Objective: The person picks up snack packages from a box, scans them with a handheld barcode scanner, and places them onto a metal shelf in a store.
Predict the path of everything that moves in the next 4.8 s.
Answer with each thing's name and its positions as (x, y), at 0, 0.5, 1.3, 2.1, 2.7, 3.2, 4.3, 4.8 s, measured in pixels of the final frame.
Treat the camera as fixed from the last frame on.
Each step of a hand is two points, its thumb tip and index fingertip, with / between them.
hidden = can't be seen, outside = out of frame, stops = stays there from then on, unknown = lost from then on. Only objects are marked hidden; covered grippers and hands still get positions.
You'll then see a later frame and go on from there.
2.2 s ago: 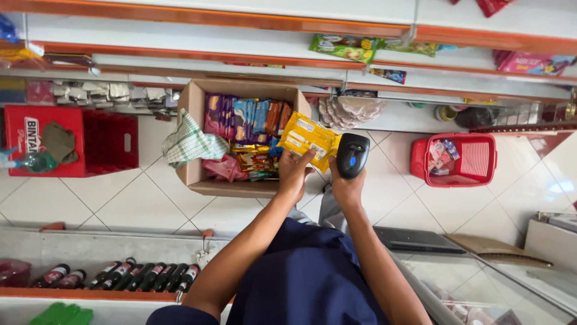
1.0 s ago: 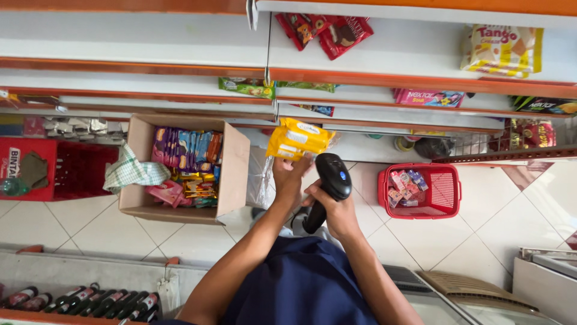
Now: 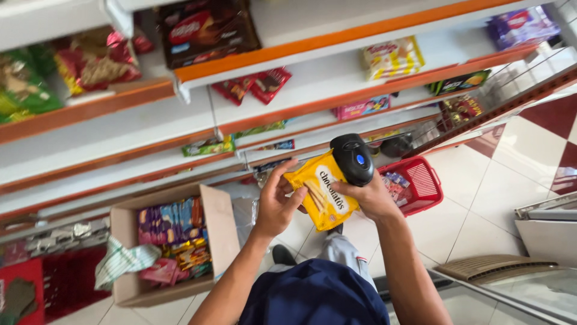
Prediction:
yellow Chocolatos wafer pack: (325, 190) (435, 49) outside outside outside outside hidden hidden
black handheld barcode scanner: (352, 160) (526, 74) outside outside outside (426, 96) (228, 222) (224, 218)
left hand: (303, 191)/(294, 161) (427, 74)/(399, 56) outside outside outside (368, 112)/(368, 107) (217, 255)/(210, 251) (200, 244)/(185, 235)
right hand: (334, 187)/(338, 156) (494, 90)/(492, 68) outside outside outside (388, 107)/(392, 78) (225, 240)/(229, 232) (219, 235)/(225, 228)

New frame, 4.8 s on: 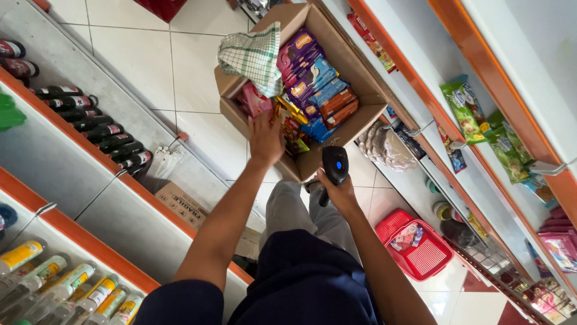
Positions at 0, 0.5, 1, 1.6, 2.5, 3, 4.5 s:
black handheld barcode scanner: (335, 165) (333, 153) (350, 160) (347, 162) (303, 128) (342, 132) (506, 272)
green and white checkered cloth: (252, 58) (261, 74) (321, 151) (335, 140) (323, 154) stops
pink Nabati wafer pack: (256, 99) (256, 99) (256, 99) (256, 99) (257, 95) (290, 113) (427, 231)
left hand: (282, 139)/(281, 115) (275, 111)/(277, 107) (328, 192)/(330, 188) (325, 163)/(324, 157) (270, 101)/(265, 96) (274, 115)/(271, 102) (415, 237)/(408, 217)
right hand: (318, 172)/(320, 165) (315, 158)/(318, 148) (332, 168)/(340, 167) (331, 166)/(343, 162) (288, 139)/(293, 138) (321, 138)/(326, 133) (472, 265)/(476, 259)

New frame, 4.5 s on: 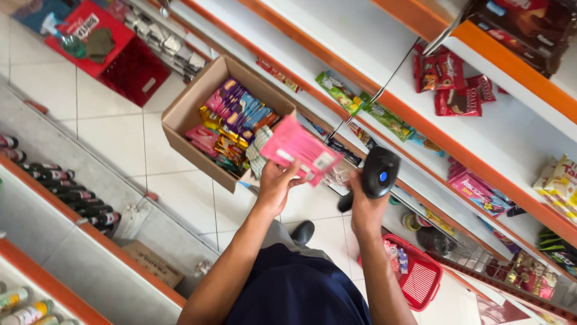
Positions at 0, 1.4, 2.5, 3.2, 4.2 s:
black handheld barcode scanner: (379, 173) (487, 276) outside outside (289, 169)
pink Nabati wafer pack: (300, 151) (470, 242) outside outside hidden
left hand: (297, 162)/(295, 153) (443, 254)/(449, 212) outside outside (258, 190)/(259, 185)
right hand: (350, 175)/(355, 172) (451, 254)/(466, 249) outside outside (280, 180)/(290, 182)

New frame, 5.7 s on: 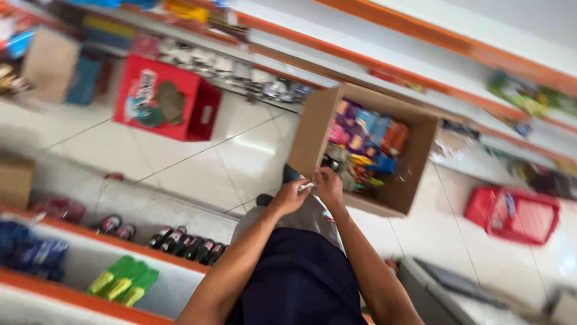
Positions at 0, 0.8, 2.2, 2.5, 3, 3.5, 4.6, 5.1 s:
red Bintang plastic crate: (166, 99) (166, 99) (219, 134) (222, 145) (232, 165) (241, 182) (194, 186) (194, 186)
teal spray bottle: (144, 112) (144, 112) (176, 114) (187, 106) (182, 128) (199, 144) (206, 170) (223, 160)
olive green rag: (170, 102) (170, 102) (220, 149) (217, 156) (231, 178) (239, 193) (248, 189) (272, 175)
left hand: (312, 188)/(310, 178) (127, 152)/(129, 147) (198, 111)/(192, 109) (203, 110)/(198, 107) (204, 134)/(200, 133) (219, 153)/(225, 150) (232, 174)/(229, 167) (252, 162)/(256, 162)
right hand: (315, 169)/(316, 168) (204, 144)/(210, 134) (214, 160)/(221, 179) (203, 163)/(207, 172) (216, 193)/(214, 195) (224, 209)/(218, 210) (252, 204)/(267, 208) (277, 183)/(283, 185)

